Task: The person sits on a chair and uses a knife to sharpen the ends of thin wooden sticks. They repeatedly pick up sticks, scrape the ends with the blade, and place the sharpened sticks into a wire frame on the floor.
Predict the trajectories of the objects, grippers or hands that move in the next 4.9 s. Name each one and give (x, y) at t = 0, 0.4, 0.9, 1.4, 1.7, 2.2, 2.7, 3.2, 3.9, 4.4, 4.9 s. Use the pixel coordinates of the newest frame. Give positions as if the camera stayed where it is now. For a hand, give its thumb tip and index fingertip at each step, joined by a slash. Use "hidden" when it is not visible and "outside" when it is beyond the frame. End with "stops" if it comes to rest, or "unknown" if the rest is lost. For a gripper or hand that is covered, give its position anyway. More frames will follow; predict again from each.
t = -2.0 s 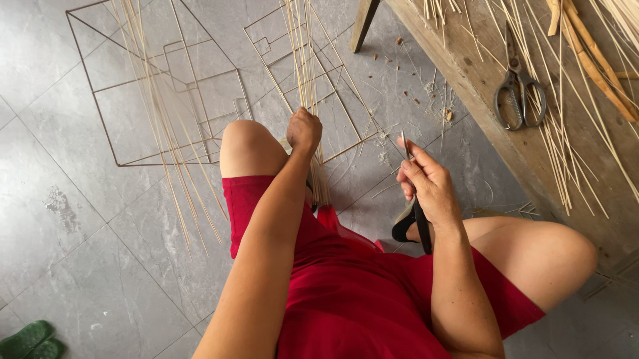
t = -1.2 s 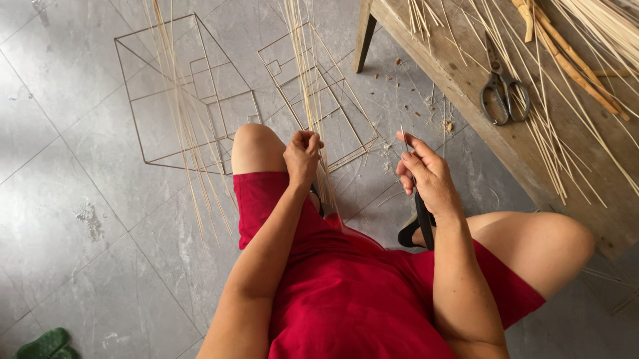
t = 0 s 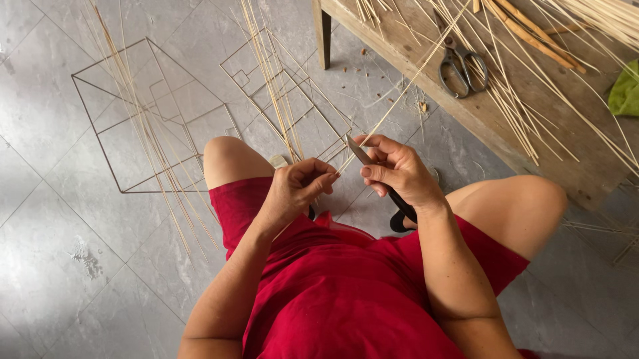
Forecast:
black-handled knife: (382, 178) (393, 170) (383, 179) (434, 154) (477, 147) (542, 139) (591, 151) (450, 168) (425, 165) (391, 175) (400, 169)
thin wooden stick: (399, 98) (401, 96) (352, 116) (331, 120) (299, 131) (189, 155) (88, 163) (195, 95) (389, 90) (410, 107) (378, 135)
left hand: (334, 176)/(336, 175) (328, 180)/(328, 178) (338, 155)/(333, 157) (283, 152)/(279, 151) (236, 159)/(234, 158) (141, 163)/(144, 169) (70, 179)/(69, 181) (179, 155)/(181, 155) (329, 159)/(328, 158) (338, 169)/(338, 169) (326, 180)/(324, 179)
right hand: (361, 171)/(353, 142) (374, 157)/(370, 131) (365, 166)/(356, 135) (418, 132)/(425, 99) (473, 115)/(488, 86) (549, 98)/(572, 72) (628, 105)/(628, 104) (424, 154)/(417, 129) (407, 148)/(405, 108) (368, 166)/(363, 143) (378, 155)/(374, 136)

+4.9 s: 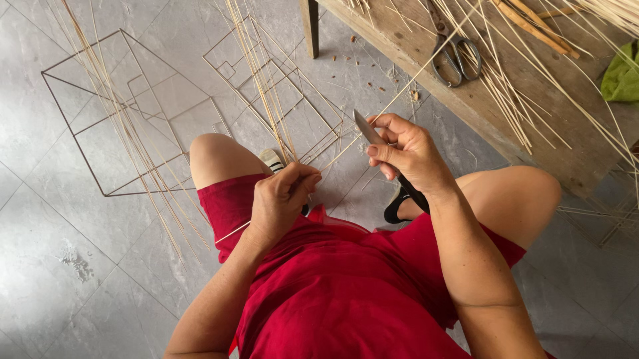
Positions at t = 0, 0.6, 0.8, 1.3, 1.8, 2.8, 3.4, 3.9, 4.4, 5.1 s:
black-handled knife: (391, 162) (376, 176) (382, 170) (398, 161) (415, 151) (431, 143) (434, 140) (440, 137) (445, 135) (400, 159)
thin wooden stick: (367, 128) (370, 124) (361, 130) (361, 139) (351, 149) (328, 165) (310, 178) (287, 194) (263, 208) (339, 131)
left hand: (317, 176)/(314, 175) (326, 170)/(324, 166) (325, 171)/(322, 169) (316, 181)/(313, 177) (300, 188)/(298, 187) (300, 187)/(301, 184) (287, 199)/(291, 192) (271, 209)/(273, 202) (253, 218)/(256, 209) outside/(8, 104)
right hand: (369, 148)/(364, 129) (352, 170)/(345, 146) (357, 159)/(352, 137) (376, 145)/(373, 126) (395, 132)/(395, 117) (417, 117)/(414, 100) (420, 111)/(421, 93) (426, 108)/(427, 91) (436, 103)/(436, 87) (381, 131)/(376, 111)

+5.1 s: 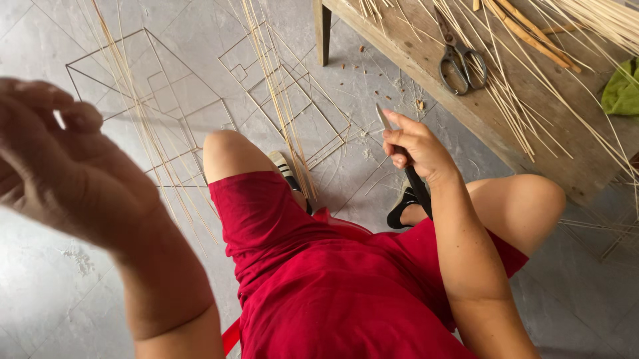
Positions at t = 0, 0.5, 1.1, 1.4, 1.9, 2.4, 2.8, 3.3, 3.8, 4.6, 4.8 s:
black-handled knife: (406, 163) (406, 170) (437, 157) (424, 165) (400, 174) (402, 170) (417, 159) (424, 155) (406, 166) stops
thin wooden stick: (350, 131) (413, 72) (403, 114) (399, 122) (396, 122) (396, 120) (391, 131) (387, 138) (390, 125) (381, 146) (383, 140)
left hand: (34, 93)/(48, 84) (285, 106)/(287, 104) (355, 171)/(362, 159) (346, 163)/(348, 149) (360, 161)/(360, 160) (355, 167)/(354, 164) (350, 173)/(348, 172) (344, 182)/(341, 168) (345, 170)/(344, 166) (353, 179)/(352, 173) (358, 161)/(367, 157)
right hand: (389, 134)/(384, 114) (390, 155)/(378, 115) (431, 137)/(422, 101) (414, 145)/(399, 115) (381, 161)/(374, 137) (383, 153)/(378, 134) (400, 139)/(396, 125) (409, 133)/(406, 118) (389, 147)/(385, 129) stops

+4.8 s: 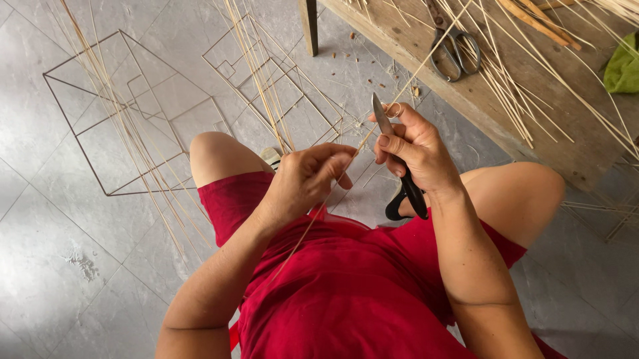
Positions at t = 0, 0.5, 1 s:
black-handled knife: (398, 156) (401, 155) (414, 146)
thin wooden stick: (371, 132) (348, 151) (324, 167)
left hand: (346, 156)/(356, 151) (337, 166)/(340, 161) (311, 179)/(315, 174)
right hand: (378, 135)/(374, 118) (382, 135)/(374, 121) (400, 120)/(394, 106)

